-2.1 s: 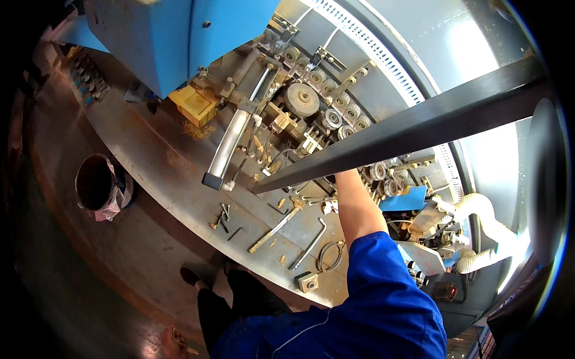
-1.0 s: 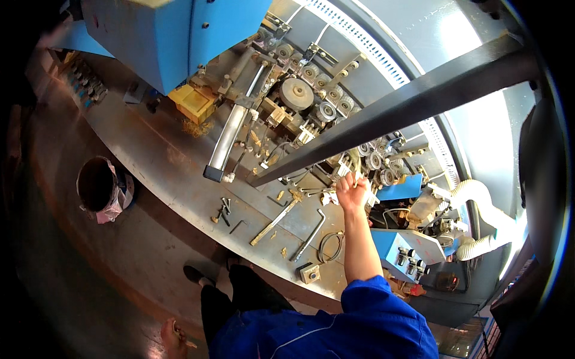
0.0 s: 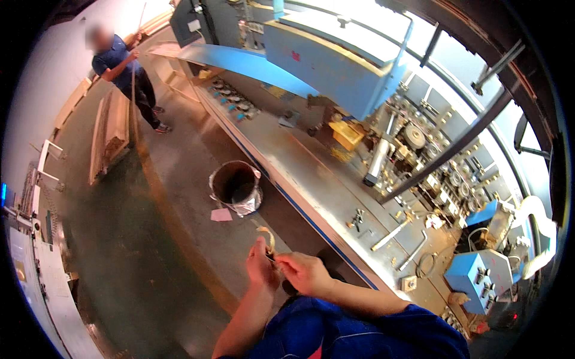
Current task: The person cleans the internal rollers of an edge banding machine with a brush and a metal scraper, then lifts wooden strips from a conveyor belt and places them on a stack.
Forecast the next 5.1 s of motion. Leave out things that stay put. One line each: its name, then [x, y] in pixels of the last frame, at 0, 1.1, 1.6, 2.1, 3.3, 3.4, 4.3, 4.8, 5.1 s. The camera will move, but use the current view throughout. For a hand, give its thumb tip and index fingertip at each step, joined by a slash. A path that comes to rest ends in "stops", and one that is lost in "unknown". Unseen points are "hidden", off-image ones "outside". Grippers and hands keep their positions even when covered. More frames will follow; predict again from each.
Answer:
small metal scraper: [270, 258] [254, 209] hidden hidden hidden hidden hidden hidden hidden
curled scrap of edge banding: [269, 237] hidden hidden [292, 184] hidden hidden hidden hidden hidden
clump of yellow shavings: [341, 153] [341, 153] [341, 153] [341, 153] [341, 153] [341, 153] [348, 159] [331, 163] hidden
left hand: [263, 239]/[267, 248] [266, 207]/[266, 189] [270, 185]/[266, 188] [287, 182]/[284, 166] [221, 332]/[225, 336] [222, 334]/[225, 338] [220, 337]/[223, 339] [216, 321]/[217, 322] [214, 316]/[215, 317]
right hand: [284, 263]/[280, 255] [251, 203]/[245, 201] [272, 192]/[259, 189] [291, 185]/[291, 188] [333, 167]/[347, 158] [332, 166]/[345, 157] [349, 162]/[353, 162] [337, 171]/[340, 174] [351, 133]/[354, 136]

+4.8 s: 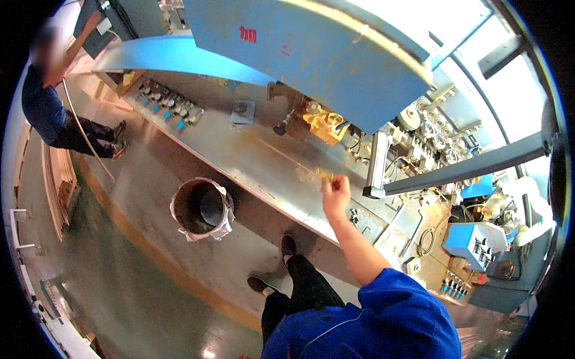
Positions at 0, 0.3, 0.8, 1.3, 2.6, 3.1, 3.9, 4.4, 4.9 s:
left hand: [246, 358]/[247, 356] [243, 355]/[243, 354] [246, 358]/[247, 358] [232, 353]/[235, 355] outside/[334, 358] [332, 345]/[334, 354] outside outside [124, 331]/[124, 323]
right hand: [326, 179]/[329, 182] [334, 124]/[338, 127] [330, 133]/[334, 133] [308, 168]/[314, 158] outside outside/[348, 358] outside outside [126, 327]/[129, 317]

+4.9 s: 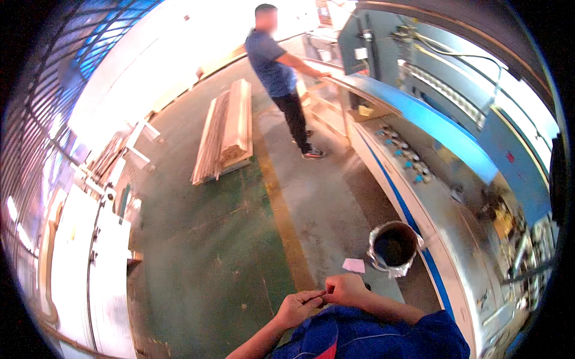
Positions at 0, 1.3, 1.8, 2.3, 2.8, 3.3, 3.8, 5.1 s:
left hand: [319, 301]/[321, 294] [270, 186]/[274, 190] [280, 170]/[282, 173] [263, 151]/[264, 152] [250, 143]/[251, 143] [281, 128]/[281, 129] [300, 174]/[302, 175] outside
right hand: [320, 299]/[330, 292] [303, 195]/[306, 196] [314, 163]/[316, 164] [266, 149]/[269, 153] [251, 144]/[253, 148] [285, 132]/[287, 136] [303, 194]/[306, 198] outside

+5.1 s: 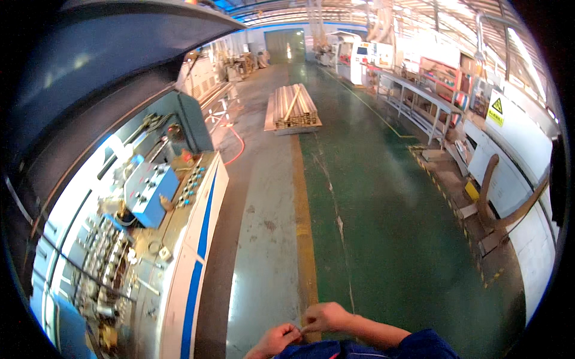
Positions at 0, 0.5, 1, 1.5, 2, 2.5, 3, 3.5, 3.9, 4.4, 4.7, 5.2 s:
long wooden strip: hidden hidden hidden hidden [194, 116] [194, 116] [194, 116] [193, 116] [194, 113] [195, 100] [196, 99] [194, 111]
left hand: [298, 330]/[300, 334] [251, 222]/[247, 228] [259, 231]/[258, 236] [239, 146]/[238, 150] [254, 171]/[255, 174] [218, 132]/[218, 135] [195, 123]/[191, 124] [187, 129]/[184, 128] [189, 115]/[188, 116] [188, 107]/[187, 106] [187, 109]/[187, 108] [181, 109]/[178, 108]
right hand: [305, 329]/[313, 319] [336, 215]/[341, 218] [305, 150]/[308, 151] [322, 174]/[322, 176] [284, 118]/[285, 118] [274, 130]/[276, 130] [244, 114]/[245, 114] [211, 106]/[211, 107] [195, 109]/[192, 108] stops

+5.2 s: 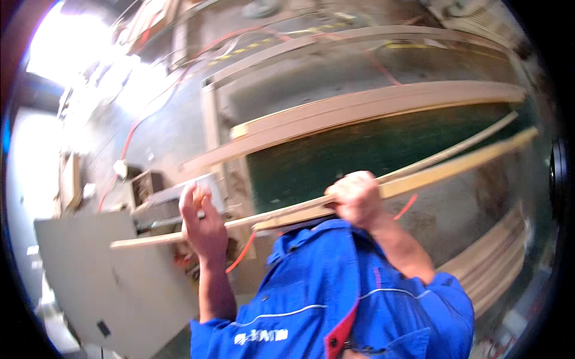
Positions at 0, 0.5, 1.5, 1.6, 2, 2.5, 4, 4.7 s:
long wooden strip: [313, 204] [262, 215] [450, 163] [451, 152] [420, 130] [429, 133] [426, 99] [345, 84]
long wooden strip: [413, 180] [413, 180] [413, 180] [413, 180] [413, 180] [413, 180] [413, 180] [454, 182]
left hand: [207, 205]/[195, 190] [217, 246]/[197, 232] [216, 232]/[210, 226] [232, 213]/[226, 209] [282, 164]/[273, 162] [275, 174]/[272, 162] [268, 147]/[262, 126] [267, 229]/[261, 214]
right hand: [329, 204]/[336, 199] [351, 202]/[365, 194] [343, 197]/[348, 192] [352, 179]/[355, 170] [384, 207]/[394, 200] [378, 221]/[385, 217] [388, 196]/[385, 196] [395, 193]/[389, 193]

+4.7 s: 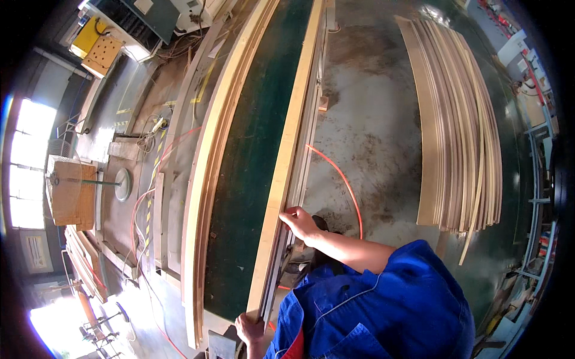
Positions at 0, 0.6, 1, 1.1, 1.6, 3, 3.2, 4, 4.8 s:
long wooden strip: [285, 162] [248, 263] [251, 268] [249, 270] [256, 273] [309, 314] [272, 337] [165, 326] outside
left hand: [260, 319]/[247, 316] [254, 323]/[240, 322] [249, 328]/[247, 326] [246, 335]/[244, 332] outside/[241, 356] outside outside [324, 334]/[320, 332] [321, 348]/[323, 339]
right hand: [281, 215]/[286, 213] [273, 195]/[287, 196] [274, 174]/[283, 180] [274, 167]/[280, 174] [275, 157]/[279, 165] [315, 133]/[308, 137] [281, 220]/[269, 226] [189, 275]/[191, 276] outside/[291, 358]

